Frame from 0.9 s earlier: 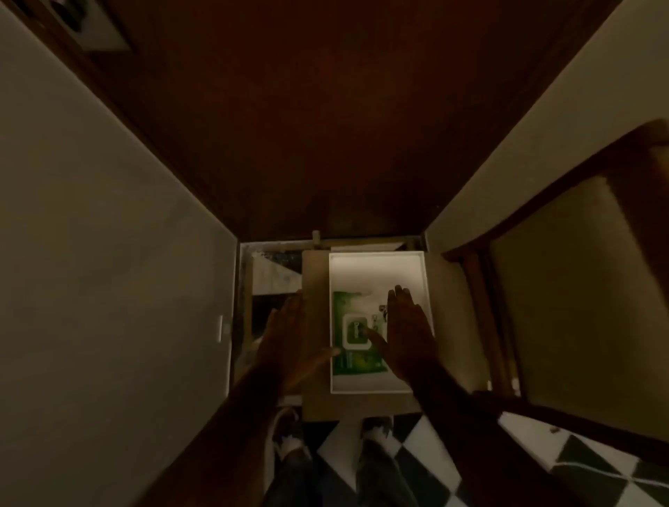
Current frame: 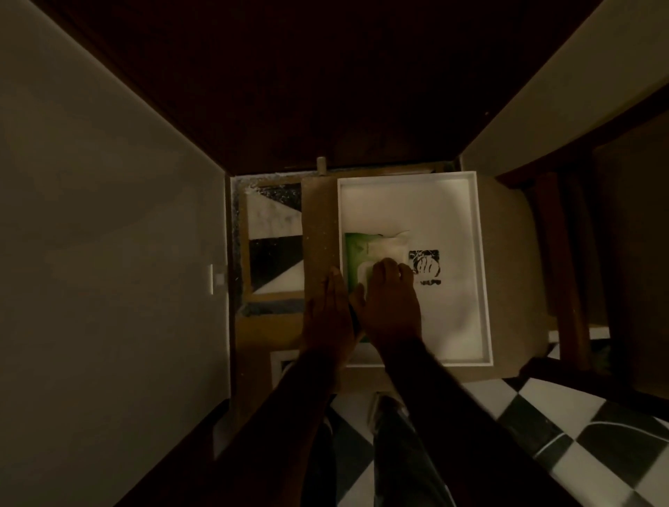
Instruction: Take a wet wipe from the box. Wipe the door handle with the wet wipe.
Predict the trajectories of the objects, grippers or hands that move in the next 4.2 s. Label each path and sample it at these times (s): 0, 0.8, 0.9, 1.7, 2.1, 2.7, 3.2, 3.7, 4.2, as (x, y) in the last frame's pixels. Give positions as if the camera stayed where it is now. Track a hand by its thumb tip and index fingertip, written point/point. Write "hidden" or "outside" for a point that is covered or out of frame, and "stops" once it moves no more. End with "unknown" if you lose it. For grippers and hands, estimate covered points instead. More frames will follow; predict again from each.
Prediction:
white wet wipe: hidden hidden (383, 282) (303, 236) hidden hidden hidden hidden hidden
green wet wipe pack with flip lid: (376, 284) (381, 287) (382, 288) (383, 321) (383, 321) hidden hidden hidden hidden
left hand: (370, 325)/(348, 276) (381, 280)/(377, 268) (376, 274)/(373, 263) (284, 240)/(278, 215) unknown
right hand: (360, 282)/(378, 269) (432, 286)/(422, 280) (422, 286)/(417, 275) (328, 239)/(314, 228) unknown

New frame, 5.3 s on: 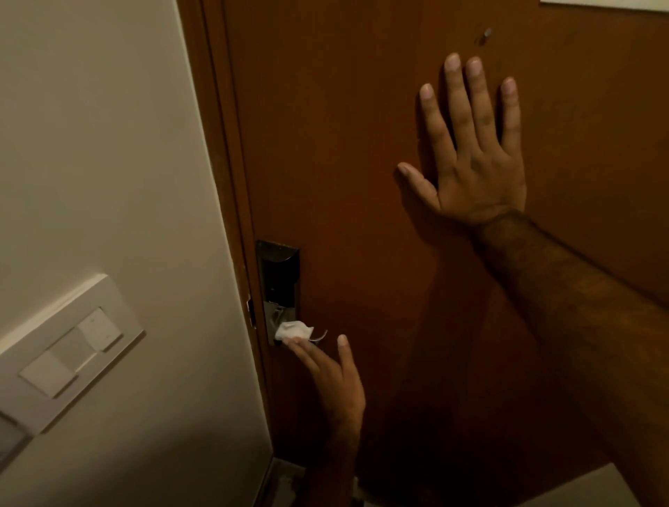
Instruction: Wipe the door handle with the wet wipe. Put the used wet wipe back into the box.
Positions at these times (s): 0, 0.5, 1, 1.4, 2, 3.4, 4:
white wet wipe: (294, 332) (270, 317) (323, 343) (310, 343) (322, 408) outside outside
left hand: (342, 334)/(292, 332) (316, 327)/(272, 323) (350, 354)/(329, 345) (317, 352)/(310, 347) (310, 408)/(304, 381) outside outside
right hand: (406, 158)/(439, 80) (405, 158)/(440, 79) (407, 156)/(442, 79) (407, 156)/(441, 80) (390, 182)/(429, 118) outside outside

